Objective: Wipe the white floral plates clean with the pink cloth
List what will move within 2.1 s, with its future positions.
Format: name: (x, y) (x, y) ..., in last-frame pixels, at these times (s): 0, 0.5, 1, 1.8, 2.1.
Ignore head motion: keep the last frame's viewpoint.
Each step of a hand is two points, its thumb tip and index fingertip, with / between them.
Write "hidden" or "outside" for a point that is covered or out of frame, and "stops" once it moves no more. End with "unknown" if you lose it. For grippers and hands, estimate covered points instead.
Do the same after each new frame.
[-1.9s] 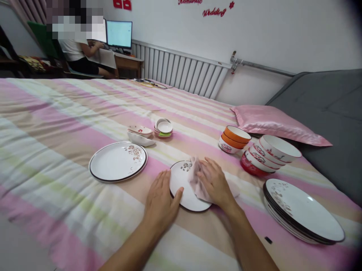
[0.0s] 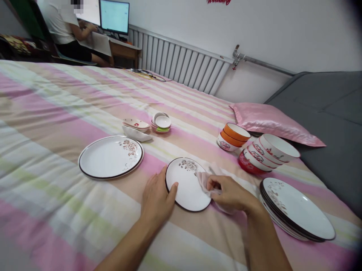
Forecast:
pink cloth: (214, 190) (203, 170) (202, 169) (206, 173) (205, 173)
right hand: (215, 193)/(210, 192) (190, 174)/(188, 158) (184, 181)/(182, 164) (185, 179)/(182, 167) (181, 184)/(182, 165)

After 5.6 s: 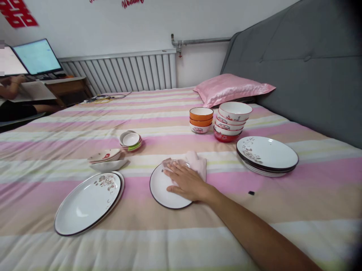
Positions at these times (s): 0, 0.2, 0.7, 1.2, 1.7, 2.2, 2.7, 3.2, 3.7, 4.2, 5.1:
small round white floral plate: (173, 184) (173, 184) (173, 184) (173, 184) (174, 187) (174, 181) (184, 183) (185, 183) (184, 183) (174, 182) (171, 183)
pink cloth: (192, 166) (192, 166) (192, 166) (192, 166) (190, 169) (181, 179) (189, 175) (191, 179) (195, 180) (183, 180) (187, 184)

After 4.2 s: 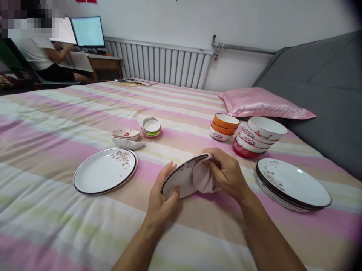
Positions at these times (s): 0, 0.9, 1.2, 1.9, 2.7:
small round white floral plate: (186, 176) (181, 176) (177, 175) (189, 168) (185, 169)
pink cloth: (205, 176) (204, 182) (204, 187) (209, 177) (205, 177)
left hand: (179, 186)/(172, 164) (173, 174)/(174, 178) (169, 172)/(169, 174) (172, 177)/(167, 163) (165, 175)/(166, 167)
right hand: (207, 160)/(201, 156) (200, 161)/(201, 166) (196, 169)/(197, 173) (209, 158)/(205, 157) (204, 159)/(200, 155)

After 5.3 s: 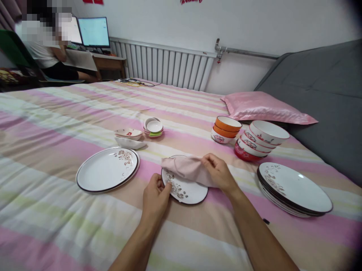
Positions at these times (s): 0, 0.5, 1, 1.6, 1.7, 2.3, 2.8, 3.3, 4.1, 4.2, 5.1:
small round white floral plate: hidden hidden (184, 181) (186, 180) (187, 179) (187, 181) (187, 181) (192, 181) (194, 184) (193, 185) (173, 166)
pink cloth: (191, 169) (191, 171) (191, 173) (205, 173) (207, 173) (206, 172) (196, 174) (212, 174) (204, 167) (204, 170) (196, 175)

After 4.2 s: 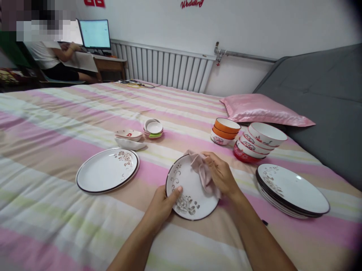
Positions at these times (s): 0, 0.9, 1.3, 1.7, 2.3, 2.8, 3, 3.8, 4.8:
small round white floral plate: (193, 186) (173, 167) (170, 166) (194, 180) (183, 179) (173, 171) (175, 172) (181, 181) (181, 181)
pink cloth: (204, 171) (195, 176) (192, 179) (213, 169) (204, 178) (212, 186) (240, 163) (208, 172) (206, 181)
left hand: (184, 187)/(187, 187) (170, 176)/(168, 168) (172, 177)/(167, 165) (176, 181)/(186, 184) (174, 181)/(175, 182) (171, 177)/(171, 177) (172, 178)/(173, 180) (180, 181)/(182, 190) (179, 179)/(182, 186)
right hand: (205, 158)/(199, 157) (195, 160)/(191, 160) (189, 165)/(186, 163) (207, 159)/(206, 164) (196, 163)/(194, 167) (206, 161)/(204, 163) (244, 152)/(254, 142) (195, 180)/(187, 172) (192, 201)/(186, 200)

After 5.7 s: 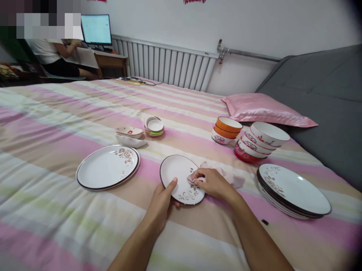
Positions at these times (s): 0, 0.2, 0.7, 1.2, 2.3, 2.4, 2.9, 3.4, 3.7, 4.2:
small round white floral plate: (183, 179) (182, 179) (182, 180) (182, 180) (182, 179) (183, 178) (188, 176) (189, 179) (188, 180) (191, 180)
pink cloth: (218, 176) (218, 176) (215, 178) (208, 181) (212, 182) (212, 182) (212, 185) (221, 186) (214, 189) (216, 186)
left hand: (180, 178)/(183, 187) (180, 178)/(182, 187) (179, 178)/(183, 185) (179, 178)/(184, 184) (171, 172)/(184, 175) (168, 171)/(184, 172) (189, 190)/(193, 186) (193, 192)/(191, 184) (195, 192)/(190, 182) (193, 199)/(192, 188)
right hand: (197, 181)/(193, 181) (196, 180)/(193, 181) (194, 193)/(192, 191) (192, 205)/(182, 198) (186, 210)/(184, 207) (183, 209)/(181, 206) (180, 198)/(182, 194) (181, 183)/(181, 182) (187, 174)/(185, 173) (196, 164)/(193, 161)

